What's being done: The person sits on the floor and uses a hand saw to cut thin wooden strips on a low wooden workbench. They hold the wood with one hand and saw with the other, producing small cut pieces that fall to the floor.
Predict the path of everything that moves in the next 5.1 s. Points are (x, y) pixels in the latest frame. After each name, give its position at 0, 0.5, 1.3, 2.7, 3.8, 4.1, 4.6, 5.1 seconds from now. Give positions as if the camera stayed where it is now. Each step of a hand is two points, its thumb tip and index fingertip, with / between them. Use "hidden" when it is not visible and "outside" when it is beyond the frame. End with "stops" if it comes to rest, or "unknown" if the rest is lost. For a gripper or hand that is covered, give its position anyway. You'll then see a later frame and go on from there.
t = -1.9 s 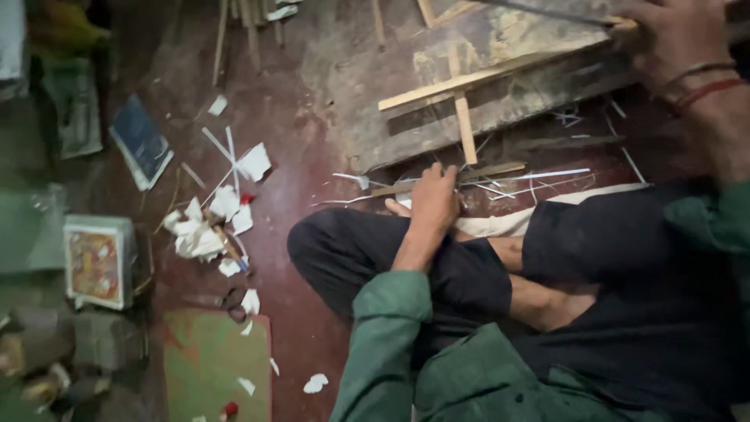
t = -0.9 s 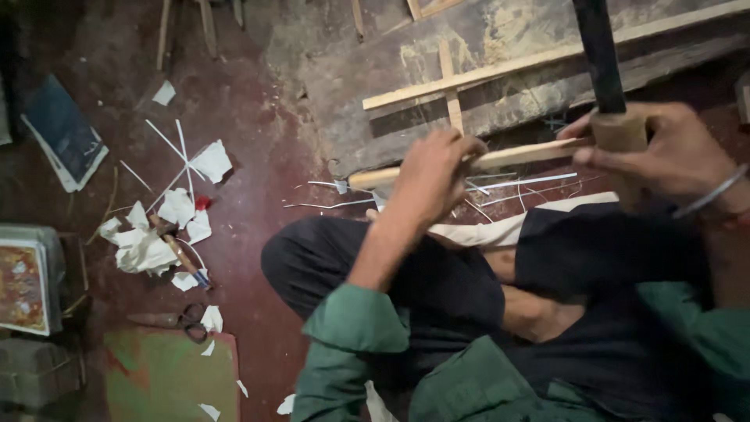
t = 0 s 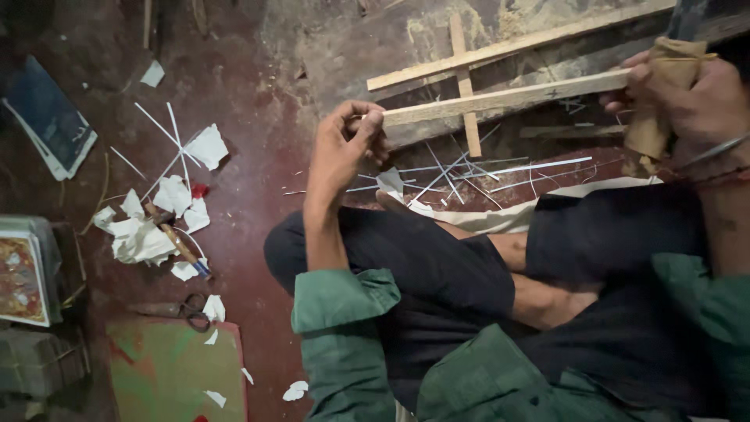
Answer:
hand saw with wrapped handle: (687, 21) (679, 16) (684, 13) (582, 9) outside outside stops
medium-length wooden strip: (506, 98) (495, 86) (497, 71) (488, 71) (492, 63) stops
left hand: (378, 114)/(381, 113) (382, 116)/(372, 108) (388, 92)/(372, 83) (376, 89)/(372, 77) (373, 83)/(380, 82) (364, 86)/(379, 86) (375, 86)/(382, 88) (370, 83)/(379, 86)
right hand: (633, 69)/(630, 73) (606, 77)/(618, 58) (608, 52)/(620, 38) (601, 57)/(612, 20) (600, 50)/(613, 18) (602, 49)/(615, 14) (601, 48)/(611, 14) (600, 48)/(610, 18)

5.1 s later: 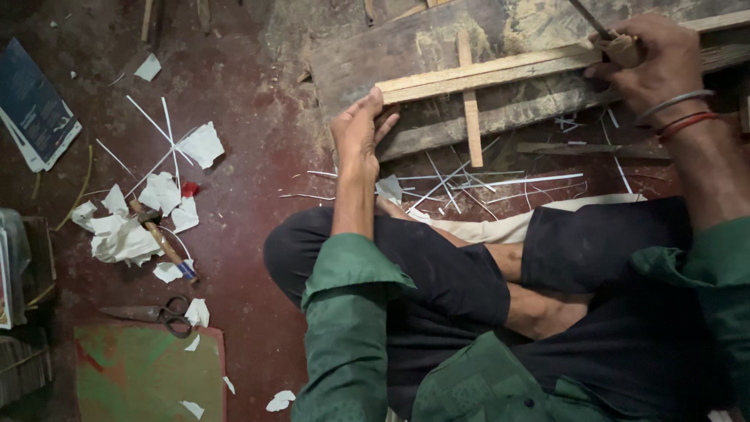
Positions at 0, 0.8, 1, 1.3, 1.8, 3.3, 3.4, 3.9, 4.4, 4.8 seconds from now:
hand saw with wrapped handle: (589, 19) (547, 67) (510, 53) (496, 57) (561, 84) (527, 68) (523, 69) (567, 167) (527, 64) (529, 62)
medium-length wooden strip: (490, 77) (441, 104) (421, 114) (425, 114) (420, 114) (423, 112) (419, 115) (419, 122) (420, 115) (421, 112)
long wooden strip: (588, 48) (546, 69) (533, 69) (556, 63) (547, 69) stops
left hand: (372, 89)/(380, 93) (435, 121)/(423, 88) (489, 115)/(479, 76) (501, 105)/(503, 71) (499, 101)/(506, 65) (499, 99)/(507, 67) (495, 100)/(506, 66) (495, 102)/(504, 71) (496, 102)/(505, 68) (499, 98)/(507, 65)
right hand: (592, 71)/(602, 44) (547, 84)/(547, 58) (542, 93)/(535, 62) (544, 91)/(532, 58) (558, 81)/(565, 57) (524, 105)/(542, 103) (524, 102)/(542, 101) (563, 200)/(580, 197) (527, 111)/(539, 98) (527, 107)/(541, 94)

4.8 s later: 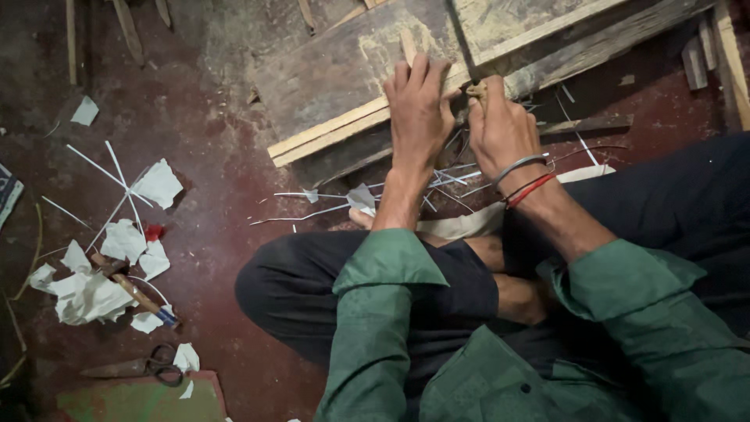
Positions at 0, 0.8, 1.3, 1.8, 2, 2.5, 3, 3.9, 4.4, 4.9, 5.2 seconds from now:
hand saw with wrapped handle: (466, 56) (464, 67) (497, 128) (464, 53) (465, 54) (465, 58) (534, 174) (585, 136) (483, 81) (490, 89) (476, 88)
medium-length wooden strip: (373, 120) (369, 123) (374, 127) (375, 126) (375, 127) (374, 127) (376, 125) (381, 129) (392, 112) (302, 46) (330, 94)
short wooden strip: (408, 45) (408, 45) (408, 45) (408, 45) (408, 45) (408, 45) (408, 45) (408, 45) (408, 45) (443, 98) (438, 99)
left hand: (445, 94)/(446, 62) (450, 96)/(447, 61) (445, 100)/(447, 67) (443, 103)/(446, 64) (446, 99)/(447, 64) (443, 99)/(447, 64) (445, 96)/(446, 61) (425, 112)/(428, 90) (401, 123)/(405, 100) (313, 53)/(301, 25) (426, 91)/(417, 64)
right hand: (472, 100)/(483, 86) (475, 117)/(487, 106) (510, 183)/(521, 177) (472, 96)/(485, 90) (473, 97)/(487, 90) (473, 97)/(485, 89) (554, 239)/(561, 234) (558, 199)/(558, 194) (445, 157)/(473, 136) (452, 162)/(475, 143) (449, 165)/(470, 143)

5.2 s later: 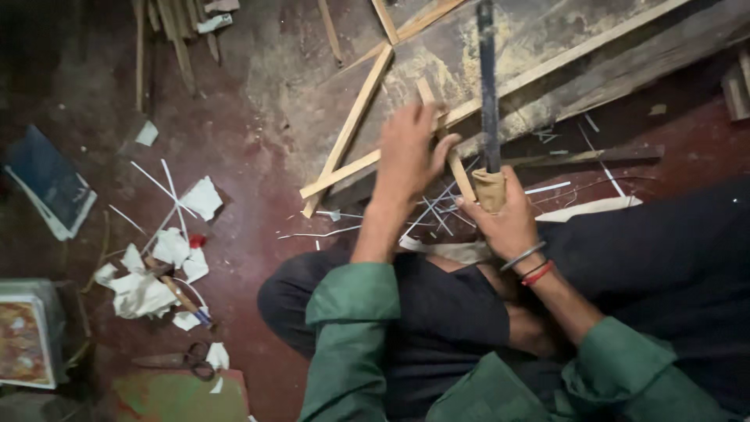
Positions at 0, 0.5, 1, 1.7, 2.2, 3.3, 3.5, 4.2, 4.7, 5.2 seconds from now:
hand saw with wrapped handle: (491, 129) (489, 114) (497, 113) (515, 104) (516, 113) (485, 105) (486, 105) (488, 119) (491, 117) (491, 124)
long wooden strip: (511, 86) (523, 94) (532, 93) (544, 87) (541, 92) (538, 90) (537, 91) (535, 89) (539, 82) (535, 95)
short wooden strip: (448, 143) (443, 125) (439, 120) (437, 117) (397, 125) stops
left hand: (441, 132)/(433, 107) (449, 136)/(452, 115) (445, 137)/(450, 117) (458, 133)/(446, 117) (460, 127)/(451, 114) (470, 125)/(461, 113) (472, 126)/(462, 112) (461, 126)/(462, 108) (462, 123)/(460, 105) (428, 104)/(423, 127)
right hand: (461, 201)/(484, 181) (452, 183)/(478, 166) (458, 182)/(486, 165) (465, 174)/(491, 158) (486, 171)/(506, 159) (494, 155)/(508, 141) (494, 156)/(508, 141) (497, 168)/(510, 161) (505, 169)/(517, 153) (516, 174)/(512, 169)

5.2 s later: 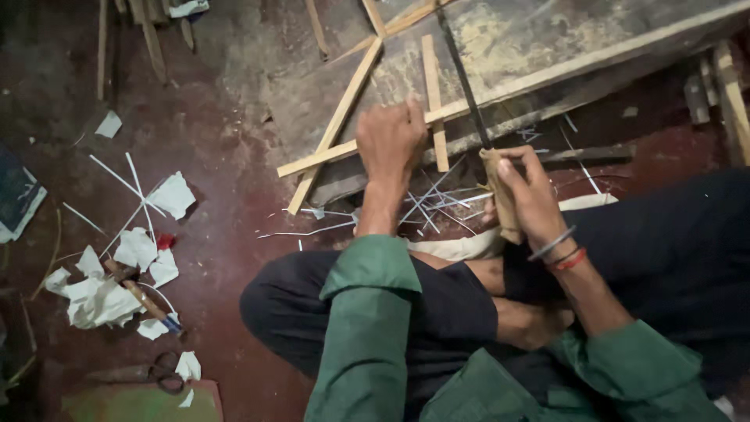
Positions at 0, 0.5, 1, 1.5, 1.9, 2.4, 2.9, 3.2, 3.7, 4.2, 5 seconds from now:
hand saw with wrapped handle: (476, 115) (476, 108) (479, 113) (473, 81) (491, 126) (485, 134) (477, 86) (472, 89) (477, 98) (491, 127) (483, 136)
long wooden strip: (511, 89) (507, 85) (510, 92) (505, 85) (518, 106) (515, 107) (511, 88) (507, 95) (508, 108) (519, 100) (510, 103)
left hand: (414, 95)/(407, 119) (417, 97)/(409, 127) (420, 96)/(409, 121) (424, 95)/(415, 125) (417, 91)/(408, 114) (421, 98)/(410, 122) (426, 105)/(415, 130) (424, 98)/(416, 132) (424, 105)/(413, 132) (422, 96)/(412, 127) (422, 98)/(411, 124)
right hand: (501, 164)/(497, 160) (499, 160)/(497, 159) (493, 138)/(490, 141) (497, 133)/(498, 140) (501, 148)/(503, 146) (497, 148)/(496, 152) (501, 152)/(502, 159) (499, 140)/(502, 148) (501, 160)/(502, 158) (499, 155)/(500, 155) (495, 158)/(496, 154)

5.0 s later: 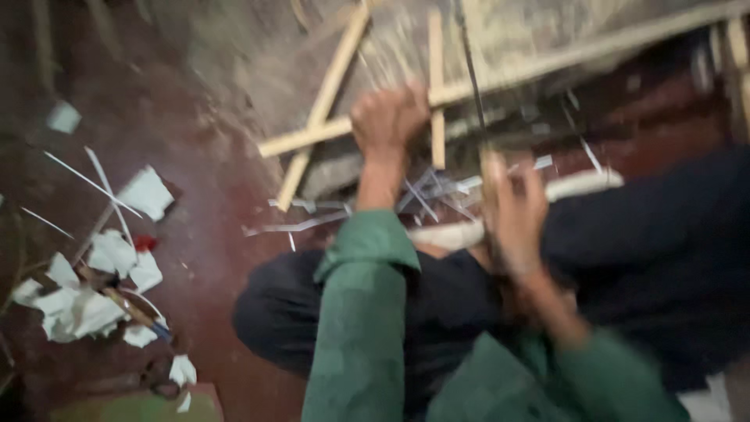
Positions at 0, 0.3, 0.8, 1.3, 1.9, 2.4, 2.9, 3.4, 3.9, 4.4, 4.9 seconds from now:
hand saw with wrapped handle: (479, 111) (479, 104) (476, 63) (457, 63) (470, 60) (472, 67) (467, 68) (465, 62) (467, 78) (478, 88) (481, 114)
long wooden strip: (506, 75) (507, 74) (504, 66) (492, 68) (502, 73) (501, 80) (495, 79) (494, 77) (496, 84) (506, 86) (508, 91)
left hand: (414, 72)/(402, 101) (412, 71)/(401, 102) (419, 84)/(402, 108) (406, 79)/(391, 104) (417, 87)/(402, 112) (417, 87)/(404, 111) (413, 87)/(399, 115) (415, 85)/(403, 108) (409, 80)/(397, 112) (411, 76)/(397, 106) (401, 70)/(390, 102)

